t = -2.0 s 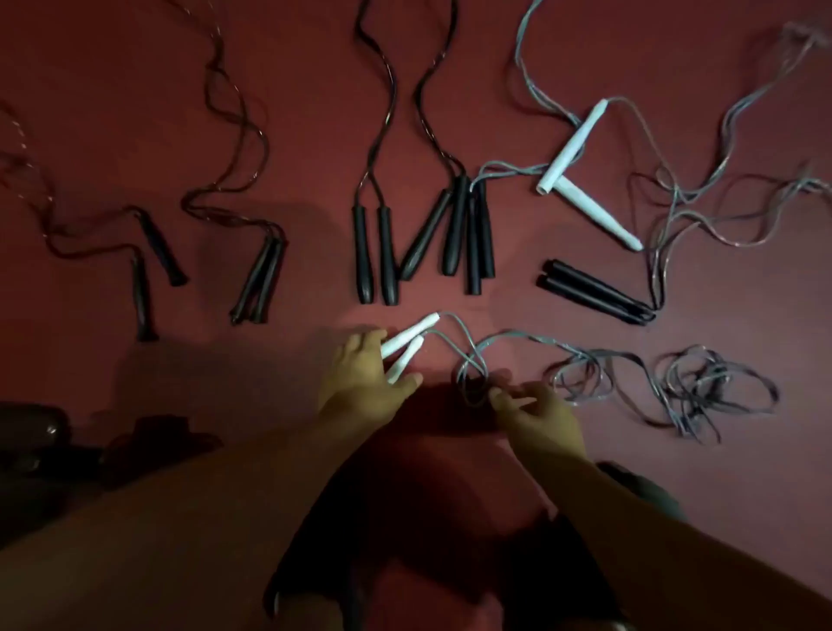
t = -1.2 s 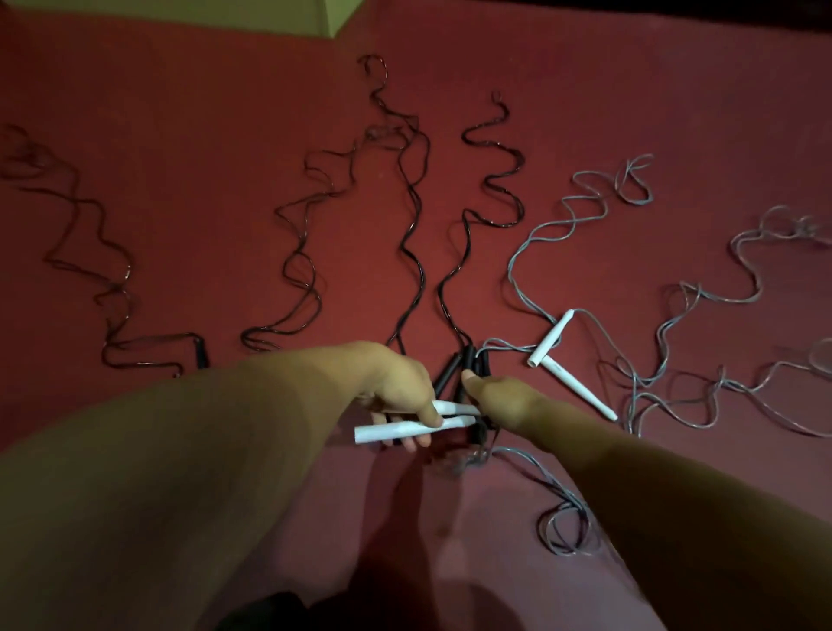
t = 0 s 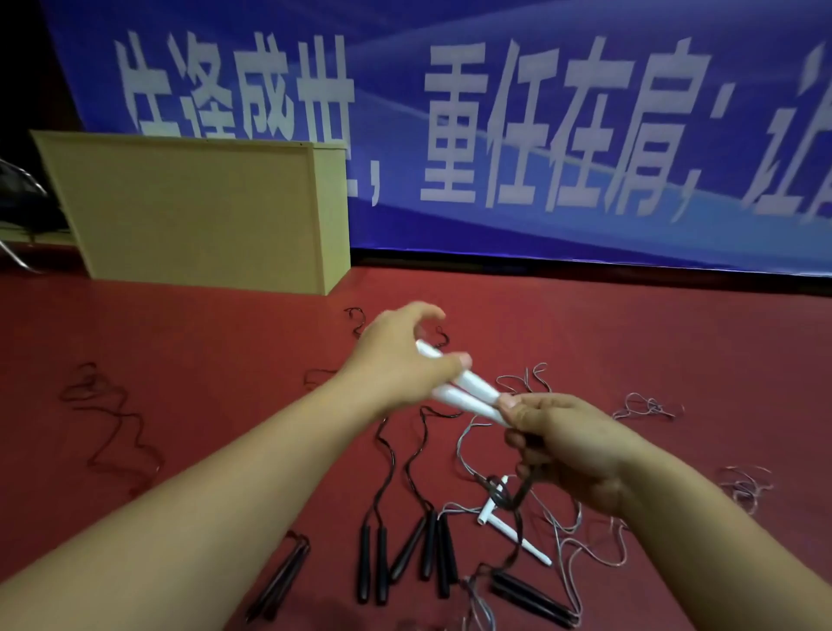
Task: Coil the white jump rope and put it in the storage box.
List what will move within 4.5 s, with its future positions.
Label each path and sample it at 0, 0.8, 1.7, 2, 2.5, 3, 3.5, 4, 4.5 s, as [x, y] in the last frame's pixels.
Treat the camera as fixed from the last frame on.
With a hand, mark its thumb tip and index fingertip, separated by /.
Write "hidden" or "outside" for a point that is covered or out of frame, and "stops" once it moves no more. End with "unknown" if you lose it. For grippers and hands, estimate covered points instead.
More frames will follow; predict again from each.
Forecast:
white-handled jump rope with gray cord: [462, 386] [431, 356] [403, 385] [361, 355] [449, 426] [455, 433] [477, 471] [460, 456] [395, 387]
left hand: [469, 353]/[449, 310] [450, 381]/[469, 391] [406, 405]/[414, 416] [368, 382]/[378, 384] [431, 455]/[431, 471] [436, 465]/[444, 475] [467, 492]/[481, 501] [450, 434]/[456, 494] [405, 399]/[409, 402]
right hand: [494, 399]/[490, 416] [456, 399]/[437, 425] [445, 441]/[456, 459] [501, 462]/[523, 469] [530, 468]/[551, 506] [539, 447]/[544, 468] [545, 434]/[584, 478] [520, 407]/[521, 406] [427, 423]/[427, 443]

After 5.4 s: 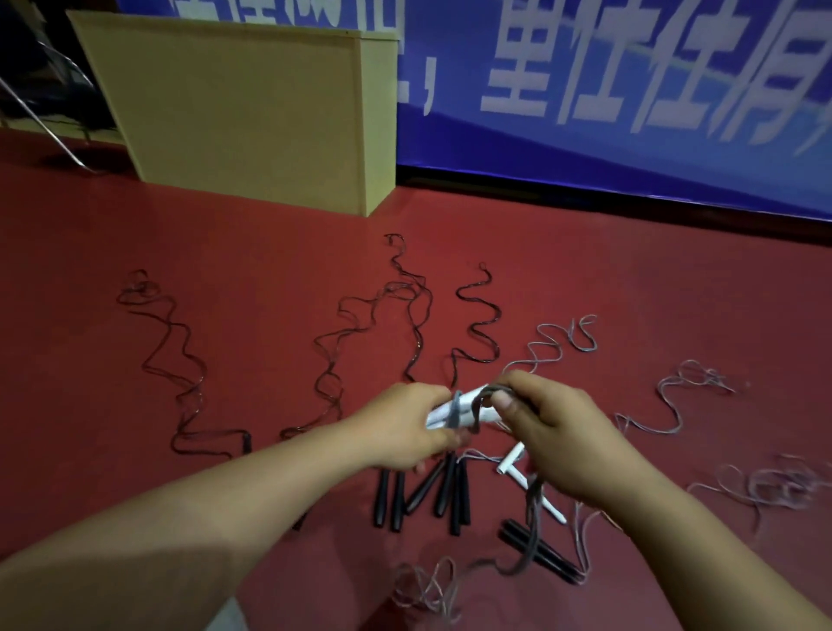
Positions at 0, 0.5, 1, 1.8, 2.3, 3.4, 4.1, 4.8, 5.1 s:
white-handled jump rope with gray cord: [460, 410] [549, 454] [570, 400] [403, 373] [404, 376] [433, 431] [450, 443] [373, 346] [372, 328]
left hand: [464, 434]/[439, 426] [552, 492]/[517, 464] [572, 433]/[575, 429] [410, 392]/[412, 388] [413, 399]/[413, 390] [444, 452]/[447, 437] [432, 485]/[445, 470] [381, 357]/[374, 378] [377, 336]/[381, 352]
right hand: [494, 395]/[488, 410] [545, 384]/[579, 390] [553, 426]/[540, 427] [434, 431]/[451, 446] [436, 398]/[429, 414] [426, 402]/[479, 407] [454, 393]/[452, 389] [410, 427]/[394, 411] [448, 397]/[442, 392]

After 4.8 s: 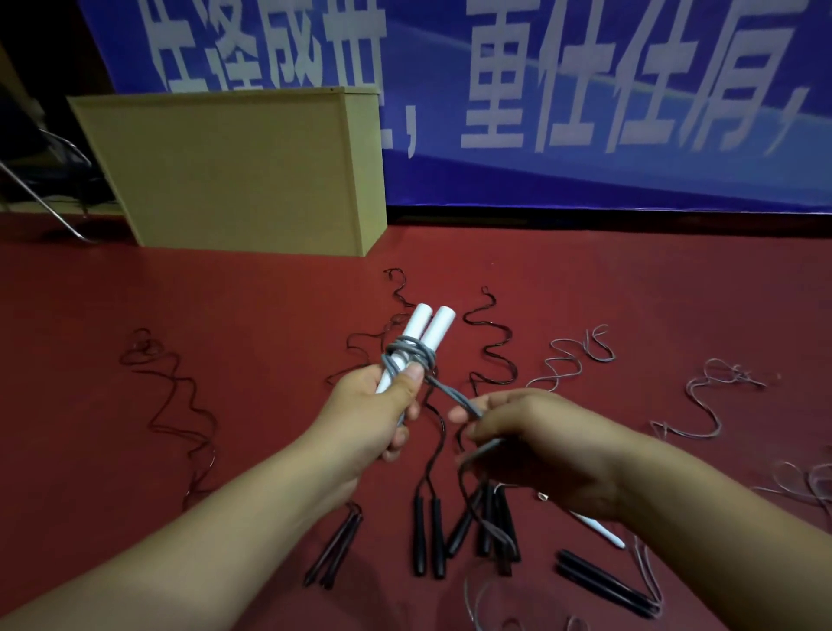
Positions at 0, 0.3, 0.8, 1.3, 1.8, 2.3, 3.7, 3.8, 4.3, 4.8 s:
white-handled jump rope with gray cord: [411, 354] [406, 336] [394, 354] [461, 433] [513, 494] [468, 376] [432, 419] [450, 445] [506, 498] [507, 414]
left hand: [419, 365]/[415, 389] [413, 342]/[420, 360] [396, 374]/[396, 392] [448, 457]/[439, 453] [493, 521]/[484, 508] [474, 409]/[473, 419] [428, 446]/[403, 447] [441, 469]/[412, 464] [487, 522]/[454, 500] [491, 453]/[508, 439]
right hand: [463, 437]/[442, 422] [496, 401]/[489, 398] [490, 402]/[485, 434] [480, 405]/[480, 428] [496, 414]/[513, 411] [477, 405]/[487, 440] [471, 409]/[487, 429] [475, 400]/[487, 420] [487, 424]/[512, 423] [525, 426]/[525, 432]

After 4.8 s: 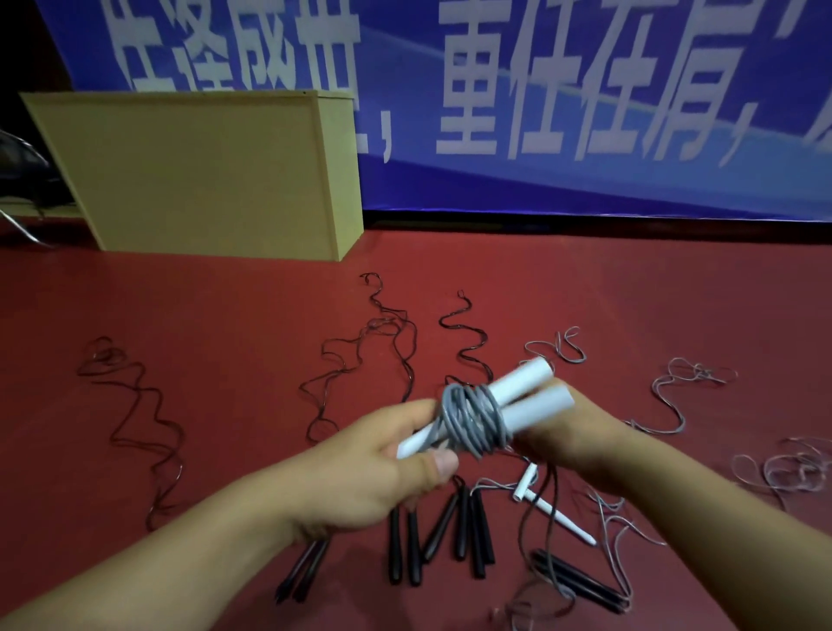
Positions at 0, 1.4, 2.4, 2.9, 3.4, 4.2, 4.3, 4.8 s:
white-handled jump rope with gray cord: [472, 418] [374, 392] [491, 432] [424, 379] [370, 376] [471, 479] [479, 481] [413, 389]
left hand: [455, 457]/[473, 442] [365, 412]/[353, 426] [469, 460]/[457, 468] [411, 398]/[407, 419] [361, 392]/[359, 417] [441, 495]/[427, 501] [450, 499]/[439, 506] [391, 411]/[398, 427]
right hand: [491, 429]/[490, 434] [457, 403]/[470, 425] [512, 439]/[504, 438] [441, 446]/[446, 455] [443, 424]/[454, 441] [474, 414]/[509, 428] [485, 412]/[501, 429] [466, 435]/[466, 455]

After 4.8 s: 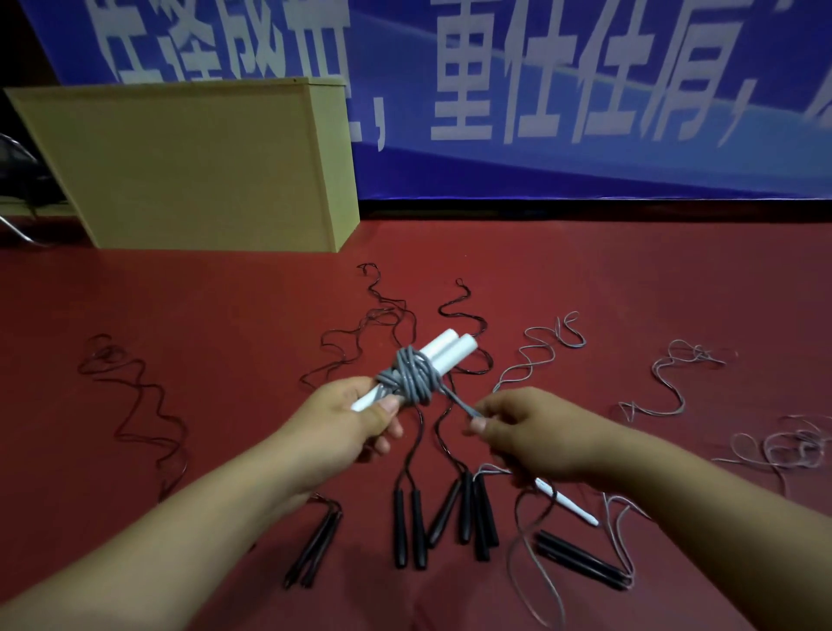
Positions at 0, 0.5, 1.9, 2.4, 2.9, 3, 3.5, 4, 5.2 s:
white-handled jump rope with gray cord: [413, 375] [376, 392] [430, 381] [383, 397] [461, 430] [471, 440] [504, 468] [443, 340] [436, 426]
left hand: [393, 398]/[400, 413] [359, 409]/[350, 432] [400, 409]/[412, 420] [361, 409]/[362, 431] [424, 448]/[414, 462] [429, 458]/[424, 468] [463, 504]/[467, 500] [432, 376]/[435, 401] [426, 348]/[434, 386]
right hand: [468, 420]/[469, 439] [445, 421]/[454, 438] [471, 438]/[446, 404] [446, 417]/[460, 438] [493, 354]/[495, 373] [495, 355]/[497, 373] [468, 407]/[466, 412] [432, 414]/[430, 434] [422, 382]/[435, 388]

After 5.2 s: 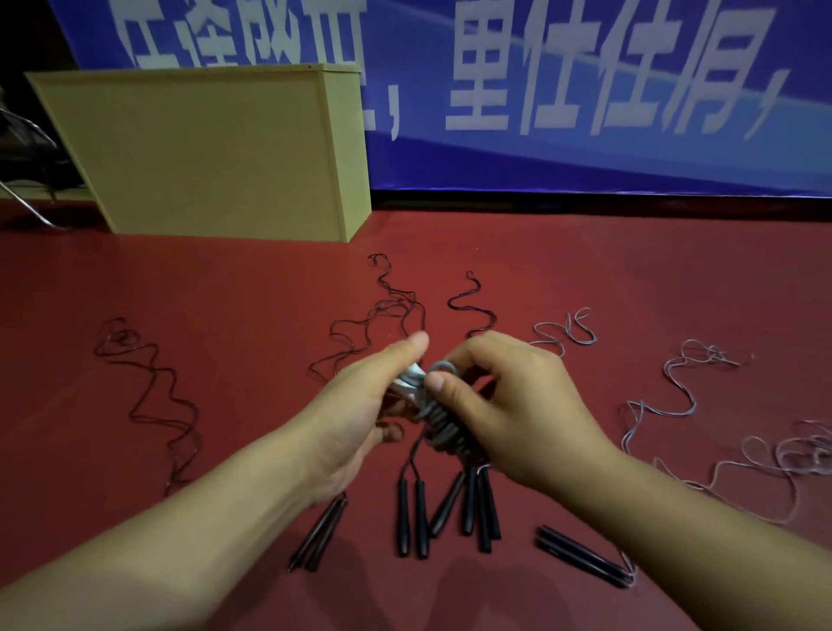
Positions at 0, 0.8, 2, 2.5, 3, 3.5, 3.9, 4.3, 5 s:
white-handled jump rope with gray cord: [442, 420] [427, 431] [429, 449] [416, 448] [397, 458] [239, 459] outside outside outside
left hand: [435, 342]/[441, 380] [432, 348]/[457, 366] [460, 381]/[459, 394] [451, 375]/[460, 378] [453, 370]/[445, 392] [298, 438]/[278, 437] [76, 607]/outside outside outside
right hand: [430, 375]/[443, 382] [446, 350]/[449, 378] [456, 346]/[463, 370] [463, 345]/[439, 362] [434, 363]/[432, 395] [323, 370]/[320, 422] [58, 579]/[34, 610] outside outside

